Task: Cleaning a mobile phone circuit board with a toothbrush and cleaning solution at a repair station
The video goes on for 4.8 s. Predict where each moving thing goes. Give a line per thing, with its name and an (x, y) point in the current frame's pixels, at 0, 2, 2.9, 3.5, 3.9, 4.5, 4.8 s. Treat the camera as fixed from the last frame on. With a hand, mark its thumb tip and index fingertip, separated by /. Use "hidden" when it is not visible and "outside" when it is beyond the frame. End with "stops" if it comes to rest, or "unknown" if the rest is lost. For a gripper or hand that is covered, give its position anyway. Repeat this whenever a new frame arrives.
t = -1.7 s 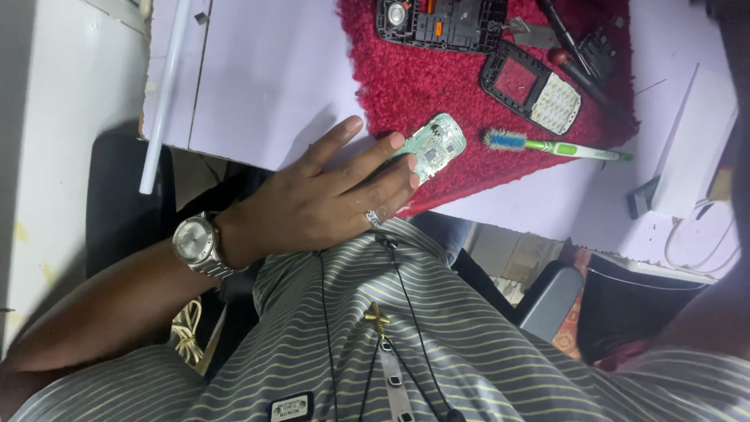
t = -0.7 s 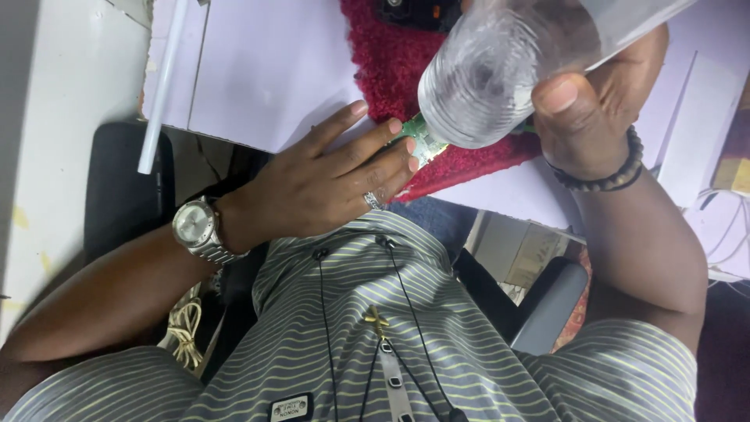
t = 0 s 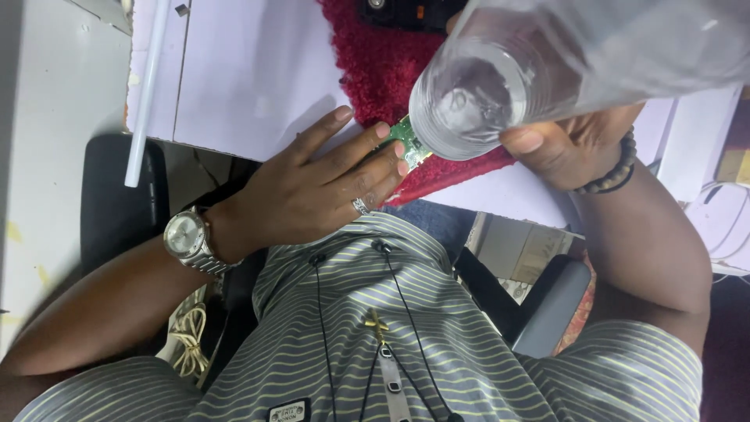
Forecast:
green and white toothbrush: (550, 129) (550, 129) (525, 218) (461, 175) (468, 192) (471, 182) (474, 179)
right hand: (513, 128)/(621, 36) (661, 91)/(667, 54) (550, 236)/(534, 215) (503, 229)/(466, 174) (507, 233)/(468, 186) (516, 233)/(474, 172) (517, 232)/(481, 181)

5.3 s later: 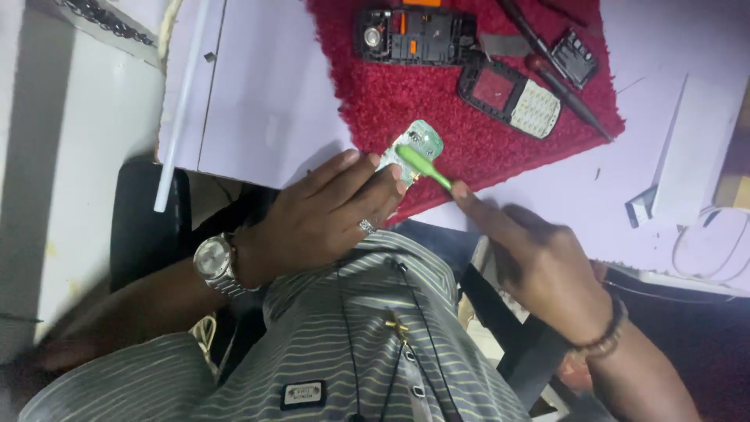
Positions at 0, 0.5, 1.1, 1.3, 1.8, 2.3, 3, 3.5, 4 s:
green and white toothbrush: (459, 191) (450, 174) (447, 179) (490, 191) (463, 186) (450, 191) (584, 114) (502, 85) (487, 99)
right hand: (495, 229)/(459, 184) (494, 223)/(458, 173) (490, 225)/(451, 178) (525, 240)/(494, 191) (495, 222)/(479, 212) (482, 223)/(454, 206) (706, 118)/(673, 99) (494, 74)/(530, 57) (480, 94)/(521, 65)

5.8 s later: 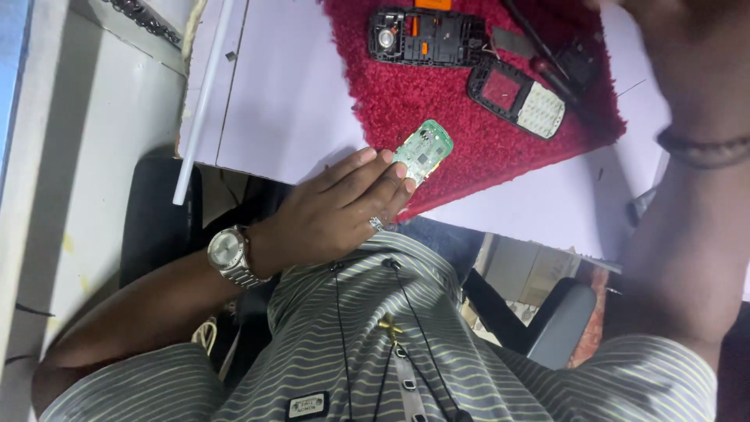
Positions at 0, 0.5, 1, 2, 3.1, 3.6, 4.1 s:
green and white toothbrush: hidden hidden hidden (618, 151) (608, 135) hidden hidden

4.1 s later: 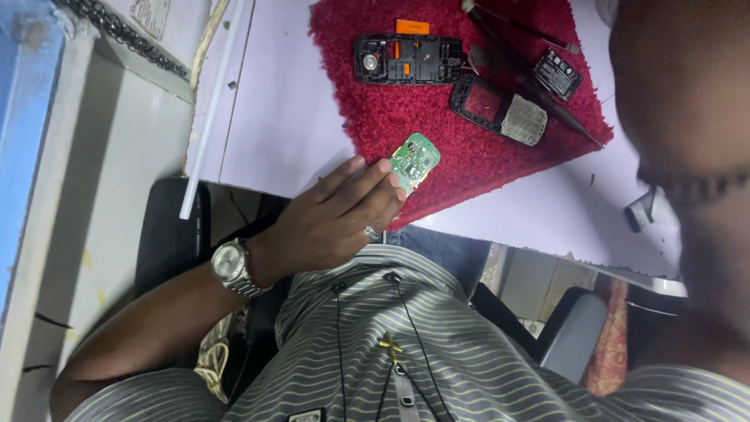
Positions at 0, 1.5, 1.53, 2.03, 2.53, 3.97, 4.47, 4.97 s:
green and white toothbrush: hidden (468, 139) (470, 137) (460, 149) (489, 125) (631, 389) hidden hidden
left hand: (376, 219)/(404, 193) (388, 253)/(393, 192) (391, 268)/(394, 195) (386, 238)/(392, 195) (388, 270)/(392, 200) (383, 237)/(385, 198) (392, 248)/(390, 203) (401, 237)/(392, 194)
right hand: outside/(645, 7) (456, 149)/(504, 135) (462, 145)/(507, 131) (451, 156)/(491, 140) (478, 129)/(516, 121) outside unknown

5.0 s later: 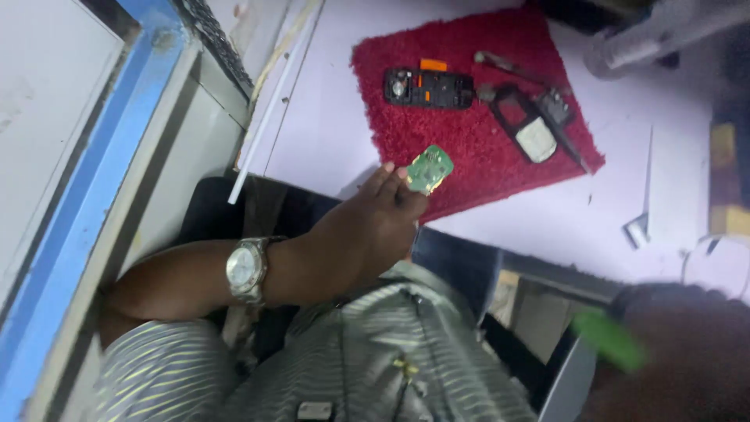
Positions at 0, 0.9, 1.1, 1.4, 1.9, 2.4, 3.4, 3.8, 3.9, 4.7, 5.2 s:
green phone circuit board: (424, 175) (426, 181) (428, 185) (425, 186) (426, 181) (424, 177) (424, 181) (414, 184) (414, 184) (413, 186) (417, 177)
green and white toothbrush: hidden (481, 170) (479, 187) (482, 187) (465, 183) (500, 204) (495, 201) (498, 136) (491, 133) (502, 136) (502, 136)
left hand: (422, 241)/(415, 203) (401, 273)/(395, 238) (402, 278)/(399, 235) (404, 267)/(415, 216) (405, 270)/(409, 224) (395, 213)/(413, 197) (388, 220)/(421, 201) (393, 250)/(394, 129) (391, 253)/(388, 122) (353, 148)/(352, 108) (362, 161)/(363, 130)

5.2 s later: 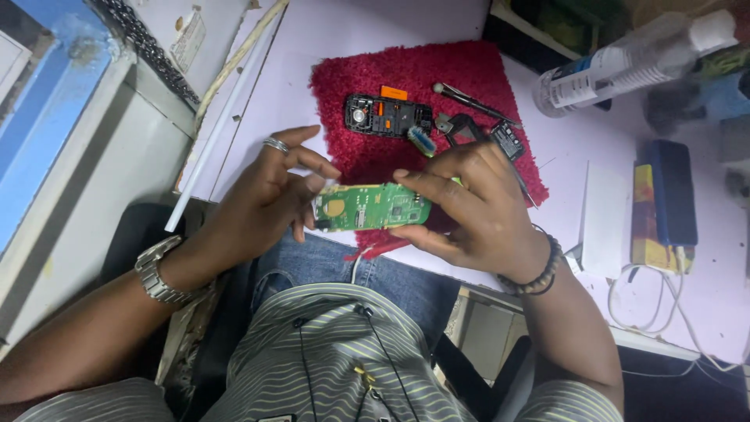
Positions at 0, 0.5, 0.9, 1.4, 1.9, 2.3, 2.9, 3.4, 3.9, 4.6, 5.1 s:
green phone circuit board: (371, 206) (423, 121) (402, 128) (379, 148) (378, 155) (377, 152) (373, 150) (363, 164) (375, 168) (373, 158) (375, 160)
left hand: (316, 185)/(318, 151) (386, 184)/(382, 126) (385, 186)/(380, 124) (369, 159)/(388, 152) (365, 151)/(375, 173) (368, 143)/(394, 163) (351, 144)/(385, 152) (346, 139)/(388, 156) (351, 133)/(404, 168) (349, 133)/(392, 137) (352, 136)/(397, 137)
right hand: (391, 231)/(402, 176) (441, 158)/(404, 147) (417, 168)/(393, 157) (370, 216)/(405, 144) (383, 210)/(396, 162) (399, 188)/(405, 152) (442, 154)/(456, 121) (432, 161)/(441, 132) (527, 86)/(531, 82) (534, 166)/(547, 167) (528, 133)/(524, 125)

